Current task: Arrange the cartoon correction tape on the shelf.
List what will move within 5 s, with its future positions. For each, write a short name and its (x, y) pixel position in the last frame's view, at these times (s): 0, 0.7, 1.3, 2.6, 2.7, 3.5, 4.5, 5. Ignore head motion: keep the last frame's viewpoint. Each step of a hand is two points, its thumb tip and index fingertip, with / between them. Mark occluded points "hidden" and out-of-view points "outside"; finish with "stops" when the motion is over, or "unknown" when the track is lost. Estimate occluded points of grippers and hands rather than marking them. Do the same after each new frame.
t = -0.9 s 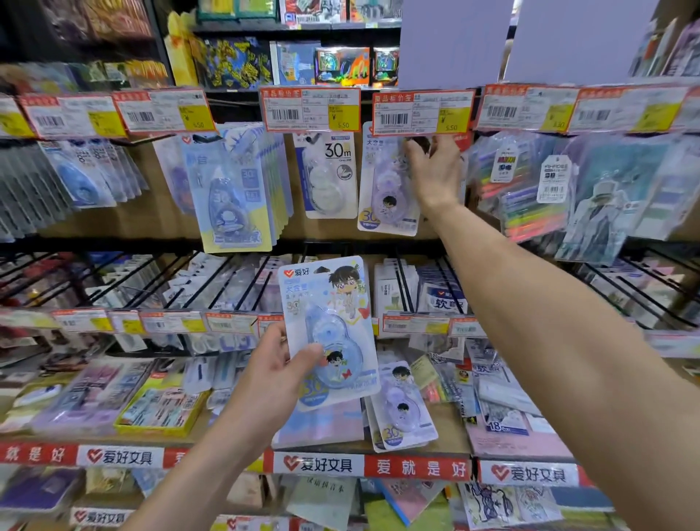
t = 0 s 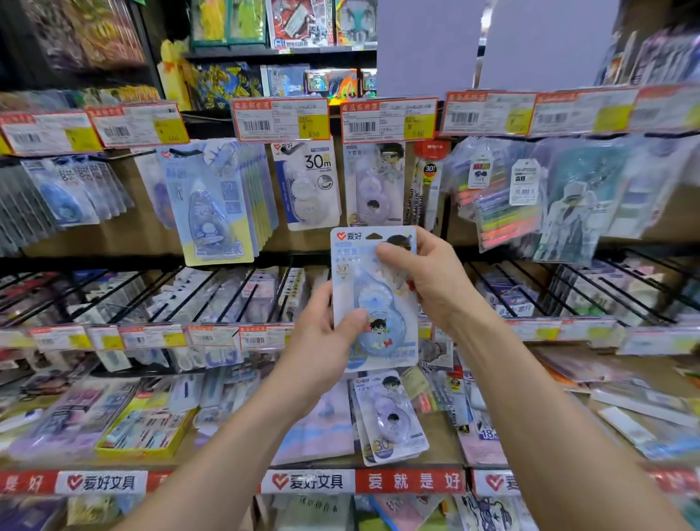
blue cartoon correction tape pack: (374, 298) (378, 202) stops
purple cartoon correction tape pack: (389, 416) (389, 416) (389, 416) (389, 416) (389, 416) (398, 414) (402, 423) (413, 443)
left hand: (360, 307)/(360, 283) (358, 346)/(344, 313) (357, 357)/(344, 320) (365, 414)/(359, 389) (371, 435)/(360, 413) (368, 452)/(369, 444) (374, 441)/(377, 437) (372, 463)/(371, 452)
right hand: (377, 249)/(380, 243) (382, 132)/(388, 128) (392, 148)/(412, 129) (401, 396)/(405, 399) (403, 411)/(411, 411) (388, 423)/(405, 417) (397, 426)/(408, 416) (412, 464)/(418, 423)

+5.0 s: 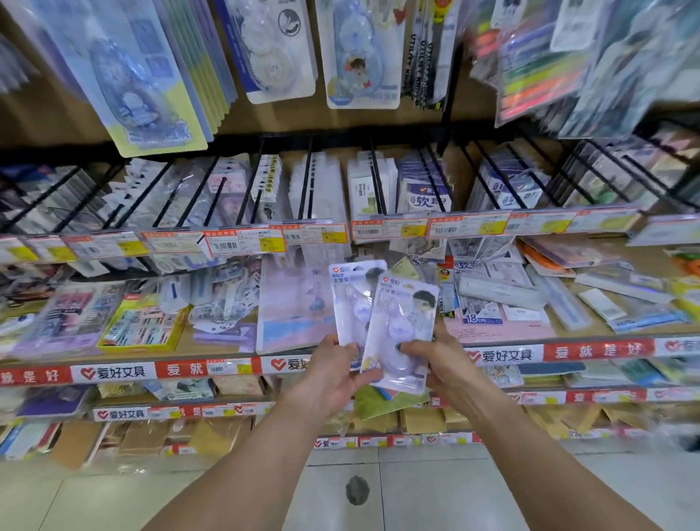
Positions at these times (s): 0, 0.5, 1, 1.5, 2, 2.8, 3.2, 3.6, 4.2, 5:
purple cartoon correction tape pack: (400, 333) (415, 359) (425, 306) (402, 139) (351, 49) (354, 35) (354, 15) (354, 15) hidden hidden
purple cartoon correction tape pack: (357, 309) (358, 333) (349, 274) (320, 222) (285, 207) (284, 210) (309, 192) (342, 175) (361, 67) (360, 57)
left hand: (360, 352)/(360, 343) (368, 381)/(373, 369) (357, 330)/(365, 321) (305, 267)/(309, 261) (270, 253)/(271, 247) (267, 258)/(274, 246) (288, 244)/(295, 233) (311, 229)/(313, 219) (289, 252)/(272, 202) (285, 248)/(271, 223)
right hand: (399, 351)/(406, 315) (425, 328)/(425, 334) (427, 236)/(428, 236) (403, 49)/(406, 49) outside outside (360, 20)/(376, 14) (329, 101)/(348, 92) outside outside

